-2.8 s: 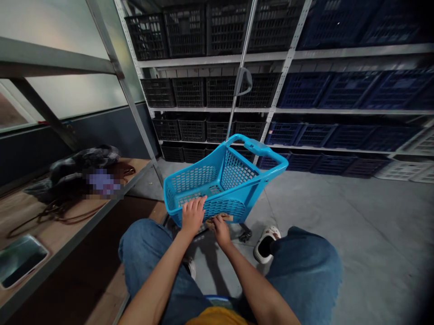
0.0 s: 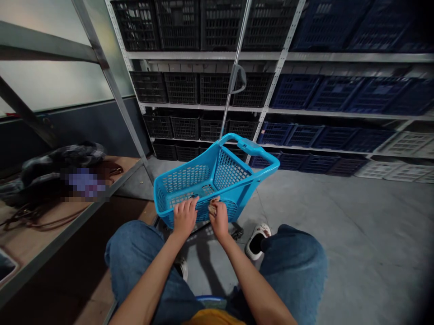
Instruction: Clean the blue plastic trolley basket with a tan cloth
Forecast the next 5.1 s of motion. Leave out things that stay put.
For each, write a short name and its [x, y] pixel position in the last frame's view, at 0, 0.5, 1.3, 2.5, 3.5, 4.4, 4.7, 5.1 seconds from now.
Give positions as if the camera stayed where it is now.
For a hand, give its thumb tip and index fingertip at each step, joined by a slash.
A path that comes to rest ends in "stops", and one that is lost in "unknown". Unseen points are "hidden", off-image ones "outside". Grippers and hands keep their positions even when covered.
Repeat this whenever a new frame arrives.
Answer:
blue plastic shopping trolley: [210, 184] [211, 183] [210, 183] [212, 183] [212, 184] [218, 183] [223, 183] [227, 181]
tan cloth: [214, 207] [217, 208] [234, 210] [237, 214] [236, 200] [223, 190] [200, 200] [218, 207]
left hand: [196, 210]/[197, 198] [197, 210]/[199, 197] [196, 210]/[197, 198] [197, 210]/[198, 197] [200, 208]/[202, 196] [190, 212]/[186, 211] [196, 211]/[192, 211] [207, 211]/[205, 212]
right hand: [212, 212]/[212, 205] [215, 213]/[216, 208] [230, 213]/[231, 210] [233, 215]/[234, 215] [232, 203]/[233, 199] [222, 198]/[216, 191] [209, 207]/[201, 199] [224, 210]/[220, 202]

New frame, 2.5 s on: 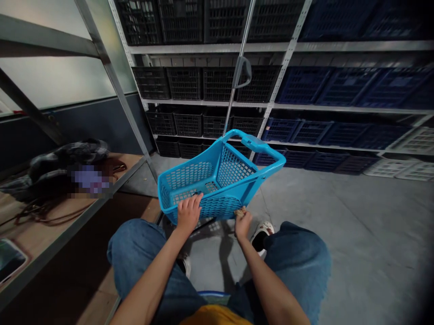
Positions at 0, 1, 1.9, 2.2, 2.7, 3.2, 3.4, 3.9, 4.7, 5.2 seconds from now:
blue plastic shopping trolley: [215, 181] [216, 181] [221, 181] [226, 180] [231, 179] [230, 180] stops
tan cloth: [240, 212] [240, 198] [227, 188] [204, 198] [222, 205] [223, 204] [244, 194] [240, 199] [226, 208] [210, 211]
left hand: [200, 207]/[202, 194] [203, 205]/[205, 194] [193, 209]/[189, 208] [199, 209]/[195, 208] [211, 208]/[208, 209] [208, 209]/[206, 211] [208, 213]/[205, 215] [208, 213]/[206, 220] [199, 215]/[201, 218] [198, 210]/[198, 214]
right hand: [236, 212]/[237, 213] [235, 201]/[237, 197] [225, 196]/[220, 189] [212, 205]/[205, 196] [227, 208]/[224, 199] [227, 207]/[224, 200] [241, 198]/[240, 194] [238, 204]/[236, 199] [228, 214]/[225, 207] [215, 215]/[207, 211]

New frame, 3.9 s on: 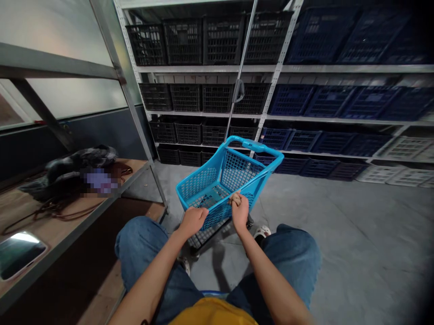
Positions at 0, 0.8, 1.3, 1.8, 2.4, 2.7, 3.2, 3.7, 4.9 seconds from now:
tan cloth: [235, 199] [223, 206] [209, 209] [204, 211] [220, 200] [197, 215] [207, 210] [200, 215] [235, 199]
left hand: [207, 210]/[205, 217] [199, 213]/[200, 216] [198, 209]/[197, 213] [193, 209]/[193, 213] [194, 209]/[194, 213] [194, 209]/[195, 212] [194, 206]/[186, 195] [194, 205]/[186, 196] [197, 208]/[183, 199]
right hand: [234, 203]/[232, 198] [225, 212]/[222, 205] [212, 212]/[206, 208] [208, 216]/[202, 209] [220, 205]/[215, 200] [204, 218]/[198, 213] [211, 215]/[206, 209] [206, 218]/[203, 214] [230, 204]/[229, 200]

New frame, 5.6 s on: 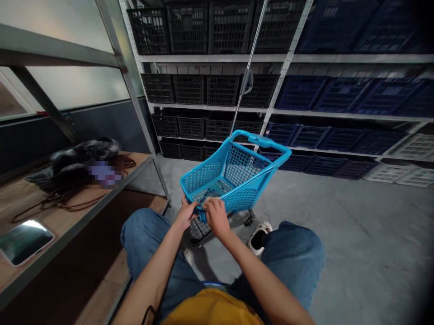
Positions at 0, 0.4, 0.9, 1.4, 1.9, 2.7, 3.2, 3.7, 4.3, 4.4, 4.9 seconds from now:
tan cloth: [206, 204] [238, 193] [212, 208] [209, 208] [209, 202] [213, 209] [217, 206] [213, 211] [220, 208] [235, 199] [232, 199]
right hand: [210, 209]/[204, 205] [234, 200]/[231, 196] [213, 214]/[209, 209] [211, 215]/[207, 210] [210, 211]/[206, 206] [218, 210]/[216, 207] [220, 207]/[219, 204] [216, 212]/[214, 208] [223, 210]/[222, 206] [234, 202]/[235, 199] [233, 202]/[232, 199]

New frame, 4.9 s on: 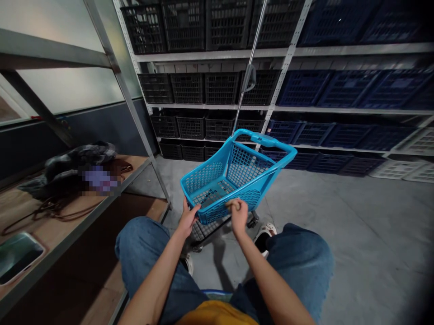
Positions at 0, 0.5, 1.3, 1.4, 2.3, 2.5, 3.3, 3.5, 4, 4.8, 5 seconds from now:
tan cloth: [233, 203] [215, 215] [232, 212] [215, 220] [236, 212] [213, 224] [231, 215] [225, 217] [212, 209] [211, 220] [214, 208]
right hand: [235, 206]/[234, 203] [219, 217]/[218, 213] [230, 215]/[229, 212] [216, 223]/[215, 220] [234, 212]/[233, 213] [215, 223]/[213, 224] [231, 212]/[229, 214] [224, 216]/[222, 218] [212, 215]/[211, 211] [215, 221]/[212, 219] [215, 213]/[213, 209]

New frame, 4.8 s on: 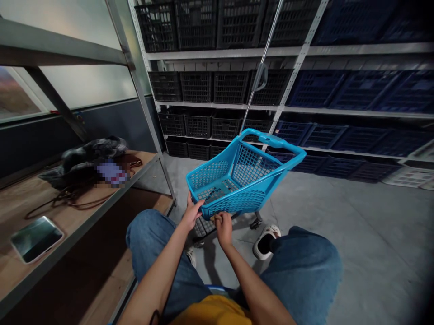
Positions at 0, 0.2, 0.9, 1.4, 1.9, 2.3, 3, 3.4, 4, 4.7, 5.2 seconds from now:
tan cloth: [216, 218] [220, 205] [223, 218] [227, 215] [233, 211] [241, 195] [223, 205] [240, 196] [219, 207] [213, 203] [207, 206]
right hand: [220, 218]/[217, 217] [221, 210]/[219, 207] [226, 217]/[224, 217] [230, 214]/[229, 214] [234, 212]/[232, 212] [242, 200]/[240, 197] [225, 207]/[223, 203] [240, 199]/[239, 194] [222, 211]/[217, 205] [218, 209]/[211, 207] [208, 214]/[203, 212]

